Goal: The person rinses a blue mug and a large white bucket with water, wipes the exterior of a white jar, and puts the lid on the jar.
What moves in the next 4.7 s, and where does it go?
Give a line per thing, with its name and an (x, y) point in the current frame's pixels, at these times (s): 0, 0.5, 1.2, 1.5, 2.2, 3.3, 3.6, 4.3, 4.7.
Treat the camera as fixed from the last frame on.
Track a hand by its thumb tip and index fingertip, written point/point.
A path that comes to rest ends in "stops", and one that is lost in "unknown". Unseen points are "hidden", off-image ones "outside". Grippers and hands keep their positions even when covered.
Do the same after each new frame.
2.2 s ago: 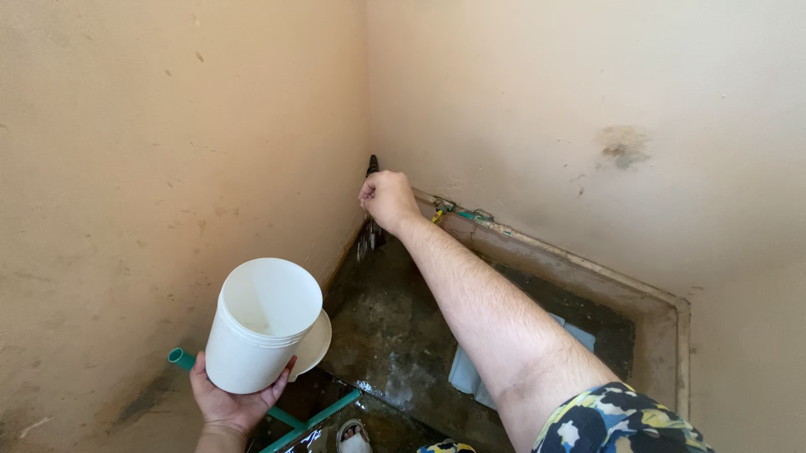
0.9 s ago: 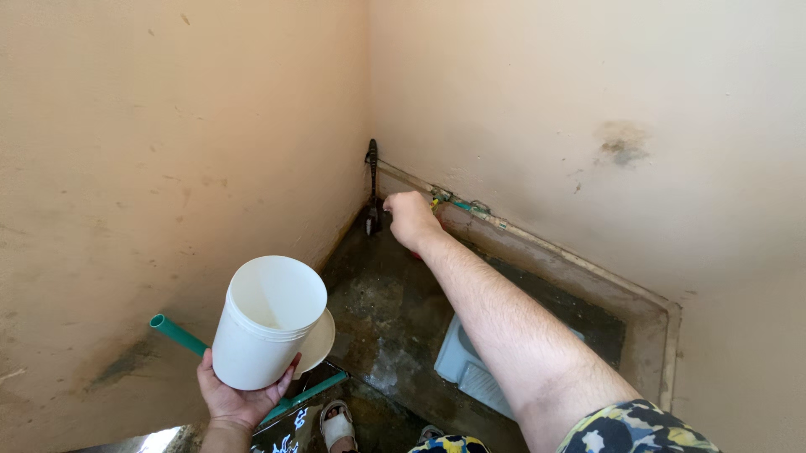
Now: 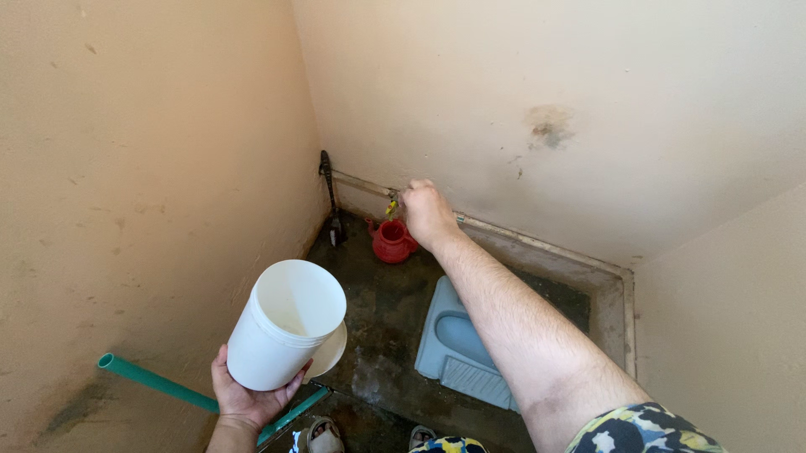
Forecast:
white plastic jar: (285, 325) (316, 326) (343, 313) (353, 308) (371, 285) (333, 278) (314, 294) (300, 295) (298, 303)
round white jar lid: (327, 350) (354, 360) hidden hidden hidden (359, 317) (348, 328) (341, 325) (338, 332)
left hand: (226, 344)/(276, 329) (255, 333)/(302, 327) (286, 304)/(330, 310) (299, 290)/(339, 301) (315, 263)/(355, 276) (273, 286)/(315, 280) (254, 310)/(298, 303) (241, 315)/(289, 297) (237, 325)/(285, 305)
right hand: (414, 210)/(404, 205) (413, 223)/(398, 220) (358, 323)/(344, 319) (367, 329)/(354, 320) (349, 324)/(338, 315) (390, 234)/(388, 226) (430, 223)/(426, 217) (428, 199)/(423, 196) (408, 230)/(397, 228)

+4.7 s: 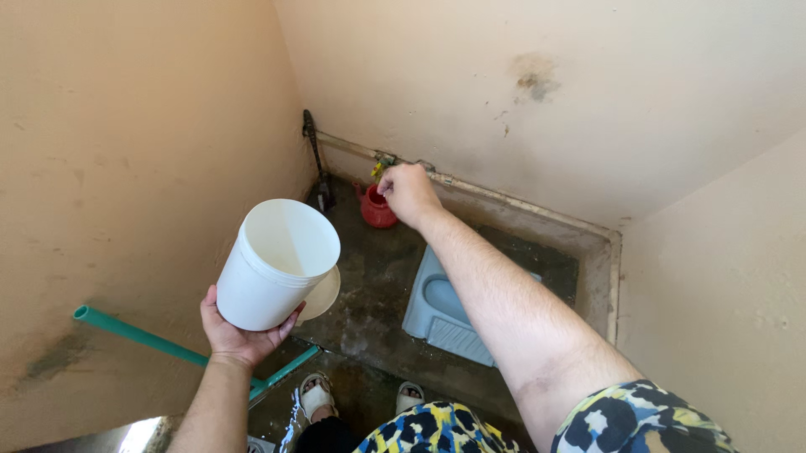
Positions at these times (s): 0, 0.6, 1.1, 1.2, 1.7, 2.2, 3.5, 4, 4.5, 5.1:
white plastic jar: (278, 264) (294, 284) (300, 326) (303, 329) (354, 351) (400, 366) (423, 422) (438, 417) (454, 447) (416, 443)
round white jar lid: (321, 293) (333, 318) (331, 370) (331, 374) (375, 403) (403, 425) hidden outside outside outside
left hand: (215, 284)/(266, 266) (229, 298)/(283, 285) (238, 325)/(292, 322) (240, 329)/(295, 327) (296, 339)/(342, 343) (348, 342)/(386, 357) (393, 362)/(418, 392) (396, 368)/(425, 400) (413, 398)/(441, 430) (369, 414)/(406, 431)
right hand: (392, 190)/(381, 188) (410, 247)/(405, 243) (469, 311)/(465, 309) (483, 320)/(478, 315) (561, 364)/(557, 348) (518, 375)/(519, 363) (371, 433)/(368, 417) (478, 444)/(477, 433) outside outside

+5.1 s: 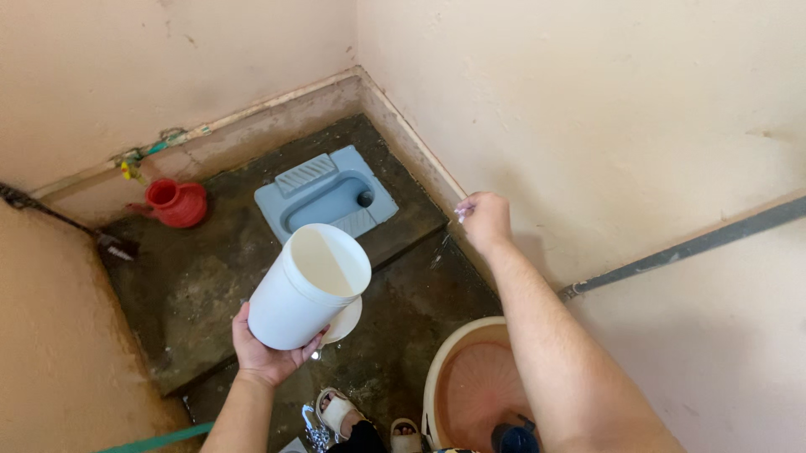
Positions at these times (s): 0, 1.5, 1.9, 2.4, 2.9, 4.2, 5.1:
white plastic jar: (309, 287) (205, 406) (202, 398) (222, 394) (244, 362) (268, 356) (298, 341)
round white jar lid: (344, 321) (265, 421) (263, 415) (299, 396) (316, 303) (315, 325) (356, 331)
left hand: (248, 302)/(298, 290) outside/(191, 413) outside/(195, 404) (142, 443)/(225, 393) (163, 415)/(240, 377) (184, 392)/(265, 366) (225, 370)/(254, 334)
right hand: (464, 211)/(457, 208) (303, 331)/(309, 321) (304, 332)/(291, 307) (309, 347)/(321, 341) (330, 297)/(335, 285) (284, 365)/(322, 261) (318, 305)/(325, 298)

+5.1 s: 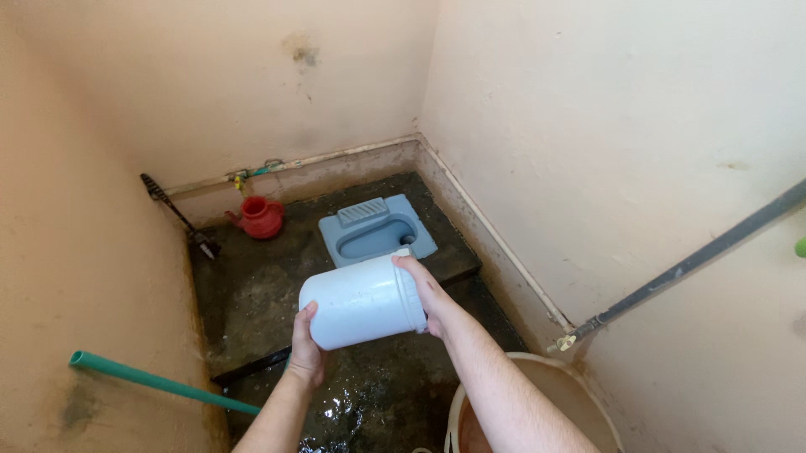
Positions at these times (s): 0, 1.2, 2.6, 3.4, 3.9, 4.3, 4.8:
white plastic jar: (363, 301) (374, 280) (374, 288) (379, 293) (370, 296) (360, 292) (381, 287)
round white jar lid: (413, 291) (422, 275) (427, 278) (426, 276) (413, 276) (392, 260) (418, 261)
left hand: (312, 303)/(327, 294) (317, 265)/(351, 278) (321, 276)/(340, 279) (321, 288)/(350, 282) (310, 283)/(349, 289) (314, 287)/(362, 303) (319, 286)/(357, 283)
right hand: (393, 254)/(389, 269) (404, 253)/(438, 236) (414, 256)/(438, 245) (400, 256)/(420, 252) (382, 298)/(411, 224) (381, 316)/(390, 227) (383, 258)/(425, 243)

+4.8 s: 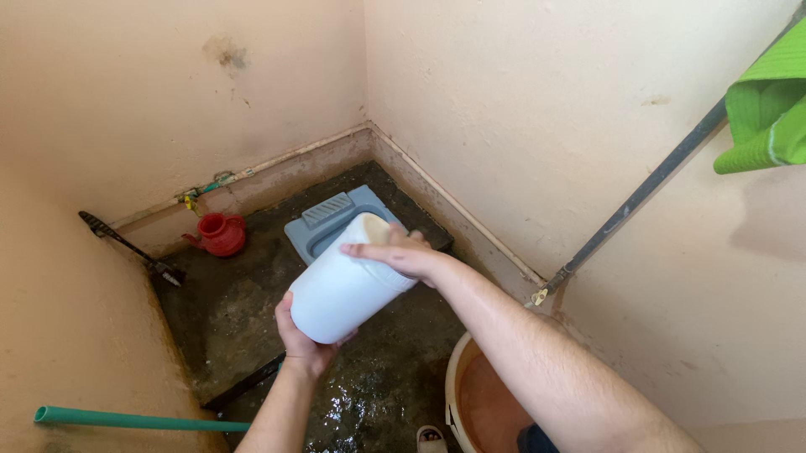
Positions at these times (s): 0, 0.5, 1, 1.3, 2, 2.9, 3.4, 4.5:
white plastic jar: (351, 281) (346, 285) (355, 290) (347, 295) (348, 292) (352, 290) (357, 288) (358, 296)
round white jar lid: (383, 248) (374, 251) (392, 263) (379, 267) (381, 265) (379, 260) (388, 260) (388, 272)
left hand: (286, 291)/(327, 281) (282, 294)/(332, 294) (288, 295)/(331, 290) (281, 303)/(329, 300) (278, 301)/(324, 296) (290, 294)/(346, 302) stops
right hand: (345, 251)/(389, 228) (378, 285)/(387, 209) (355, 270)/(384, 214) (360, 257)/(396, 232) (358, 251)/(383, 258) (364, 292)/(379, 212) (369, 294)/(385, 218) (386, 314)/(381, 229)

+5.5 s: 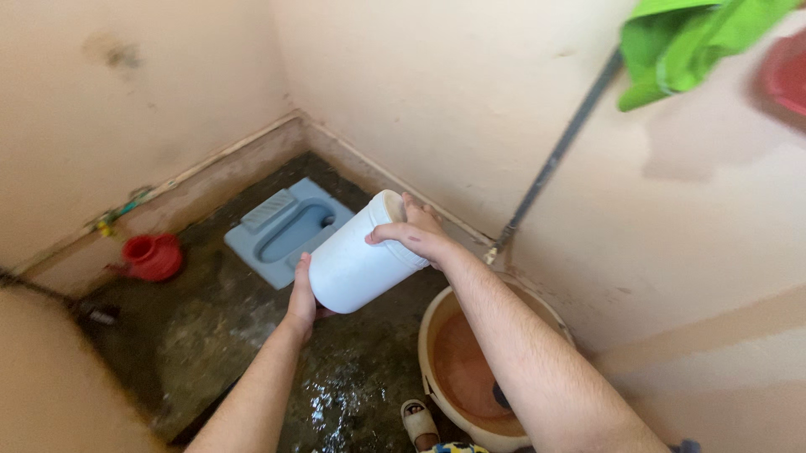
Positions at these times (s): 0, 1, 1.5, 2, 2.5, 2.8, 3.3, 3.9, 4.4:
white plastic jar: (366, 255) (723, 296) outside outside outside outside outside outside outside
round white jar lid: (403, 226) (762, 276) outside outside outside outside outside outside outside
left hand: (303, 254)/(335, 266) (633, 308)/(665, 255) (759, 331)/(800, 277) outside outside outside outside (728, 300)/(732, 251) (644, 280)/(645, 231)
right hand: (376, 241)/(409, 195) (677, 285)/(777, 245) outside outside outside outside outside outside (711, 279)/(779, 244)

